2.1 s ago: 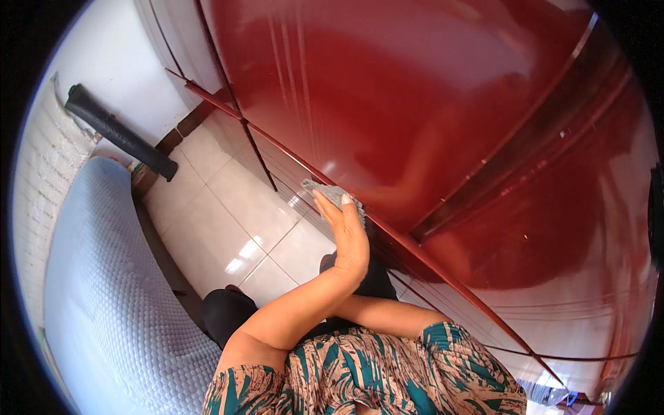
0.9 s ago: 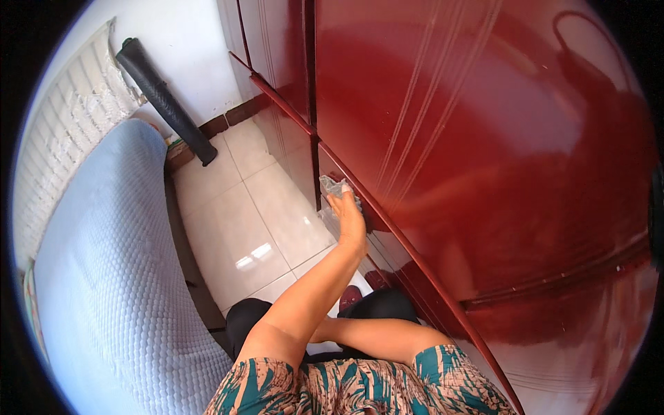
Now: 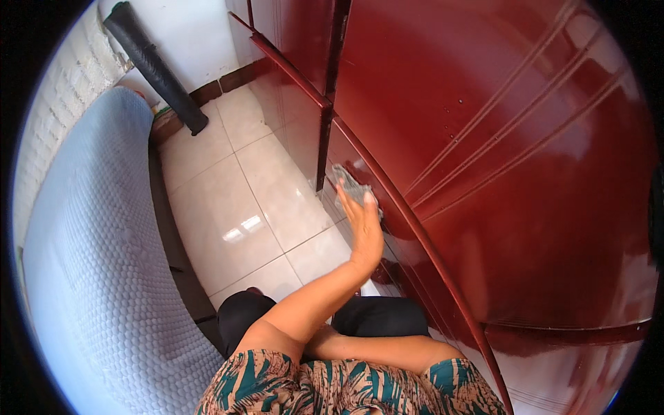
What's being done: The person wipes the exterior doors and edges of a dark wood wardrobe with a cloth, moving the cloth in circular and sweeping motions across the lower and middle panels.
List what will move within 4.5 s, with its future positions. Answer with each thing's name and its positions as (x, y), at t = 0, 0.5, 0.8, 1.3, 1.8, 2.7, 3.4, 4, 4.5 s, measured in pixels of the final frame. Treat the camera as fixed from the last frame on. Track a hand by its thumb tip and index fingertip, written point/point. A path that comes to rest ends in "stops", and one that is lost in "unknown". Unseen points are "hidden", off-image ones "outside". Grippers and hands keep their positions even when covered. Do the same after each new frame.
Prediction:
gray cleaning cloth: (356, 190) (331, 178) (350, 211) (372, 245) (329, 185) (335, 212) (379, 285) (351, 237) (329, 216)
left hand: (367, 199)/(344, 188) (334, 177)/(322, 174) (356, 212)/(341, 208) (372, 240)/(357, 236) (333, 182)/(321, 181) (329, 202)/(337, 204) (364, 262)/(378, 271) (340, 228)/(354, 234) (321, 212)/(336, 212)
right hand: (297, 343)/(291, 335) (303, 352)/(303, 345) (303, 353)/(299, 341) (304, 359)/(296, 348) (307, 350)/(313, 345) (307, 348)/(312, 341) (314, 353)/(315, 348) (319, 350)/(321, 346) (314, 352)/(314, 345)

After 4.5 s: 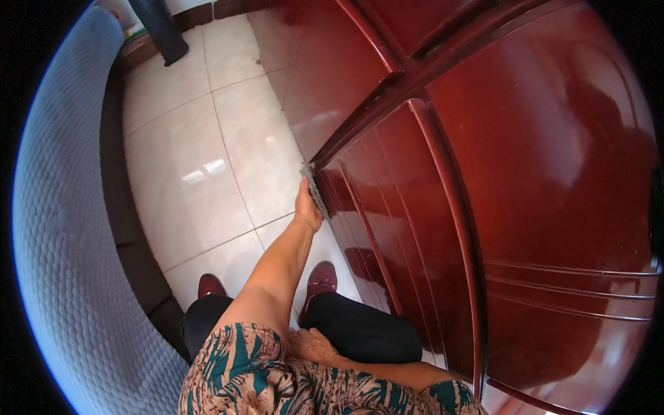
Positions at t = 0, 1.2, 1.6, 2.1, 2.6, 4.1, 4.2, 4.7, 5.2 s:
gray cleaning cloth: (313, 187) (335, 247) (324, 188) (376, 242) (363, 126) (124, 324) (122, 329) (111, 314) (114, 308)
left hand: (306, 181)/(322, 182) (334, 235)/(329, 236) (328, 190)/(324, 187) (382, 257)/(375, 244) (377, 161)/(368, 133) (110, 330)/(117, 303) (101, 343)/(105, 311) (90, 337)/(94, 307) (90, 348)/(91, 320)
right hand: (289, 352)/(287, 342) (274, 352)/(277, 349) (270, 348)/(274, 343) (266, 353)/(257, 343) (272, 348)/(268, 337) (296, 344)/(290, 340) (298, 345)/(292, 341) (296, 352)/(293, 352) (293, 313)/(289, 311)

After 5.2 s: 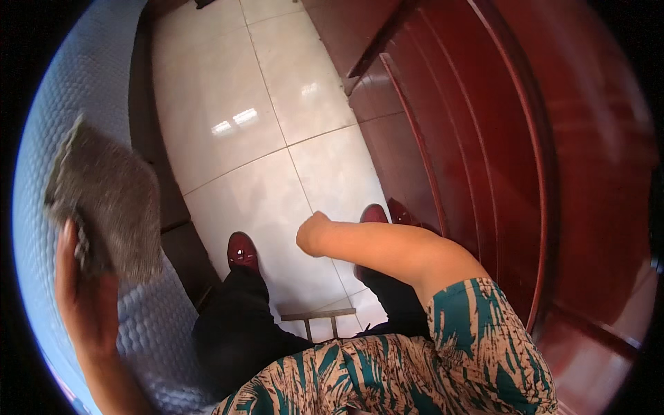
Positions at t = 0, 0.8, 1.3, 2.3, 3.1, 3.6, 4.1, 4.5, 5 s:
gray cleaning cloth: (106, 202) (373, 192) (402, 236) (364, 130) (368, 88) (493, 233) outside (441, 179) (471, 222)
left hand: (66, 247)/(77, 216) (356, 177)/(364, 170) (405, 223)/(410, 223) (363, 129)/(371, 132) (360, 78)/(369, 83) (501, 266)/(495, 223) (413, 1)/(400, 7) (463, 195)/(426, 166) (474, 214)/(444, 193)
right hand: (320, 248)/(316, 246) (357, 328)/(350, 319) (330, 319)/(315, 309) (340, 320)/(340, 313) (338, 315)/(336, 307) (345, 321)/(327, 310) (329, 309)/(327, 300) (339, 310)/(327, 293) (426, 296)/(431, 279)

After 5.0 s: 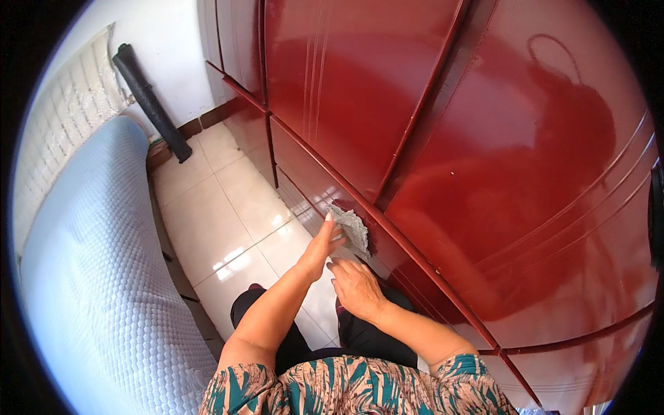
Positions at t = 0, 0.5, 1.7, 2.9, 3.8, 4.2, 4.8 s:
gray cleaning cloth: (350, 229) (346, 217) (288, 139) (297, 163) (361, 258) (327, 222) (337, 253)
left hand: (328, 216)/(334, 224) (325, 213)/(336, 217) (308, 243)/(316, 234) (321, 246)/(335, 240) (324, 246)/(339, 240) (317, 255)/(334, 250) (303, 259)/(316, 247)
right hand: (333, 281)/(331, 268) (345, 248)/(334, 225) (287, 162)/(280, 144) (301, 181)/(293, 168) (363, 281)/(358, 273) (329, 242)/(324, 231) (338, 270)/(336, 261)

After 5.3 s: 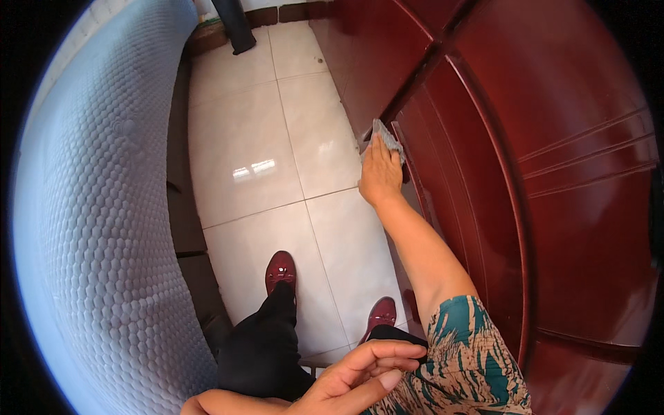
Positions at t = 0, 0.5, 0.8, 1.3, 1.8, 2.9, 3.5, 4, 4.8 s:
gray cleaning cloth: (382, 144) (394, 250) (414, 281) (485, 309) (494, 383) (455, 111) (481, 364) (515, 411) (541, 386)
left hand: (394, 376)/(417, 352) (395, 349)/(413, 334) (403, 312)/(415, 297) (416, 280)/(422, 264) (431, 308)/(438, 292) (429, 306)/(435, 295) (385, 268)/(383, 251) (386, 302)/(388, 289) (386, 302)/(390, 293)
right hand: (371, 174)/(375, 148) (390, 275)/(392, 267) (405, 302)/(407, 291) (465, 337)/(471, 316) (481, 394)/(491, 378) (442, 142)/(445, 110) (464, 383)/(474, 366) outside/(517, 406) (498, 401)/(539, 387)

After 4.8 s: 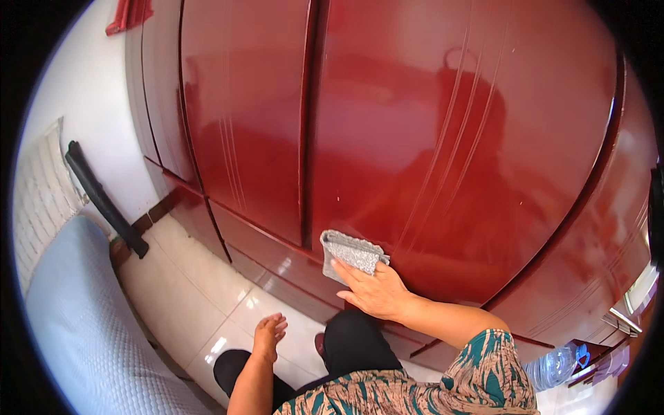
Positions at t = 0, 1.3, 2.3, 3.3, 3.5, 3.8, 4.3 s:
gray cleaning cloth: (353, 257) (522, 72) (567, 155) (577, 142) (482, 145) (346, 260) (409, 65)
right hand: (346, 292)/(341, 258) (482, 103)/(503, 55) (527, 170)/(550, 129) (522, 145)/(556, 108) (444, 188)/(451, 138) (358, 287)/(336, 268) (384, 105)/(379, 60)

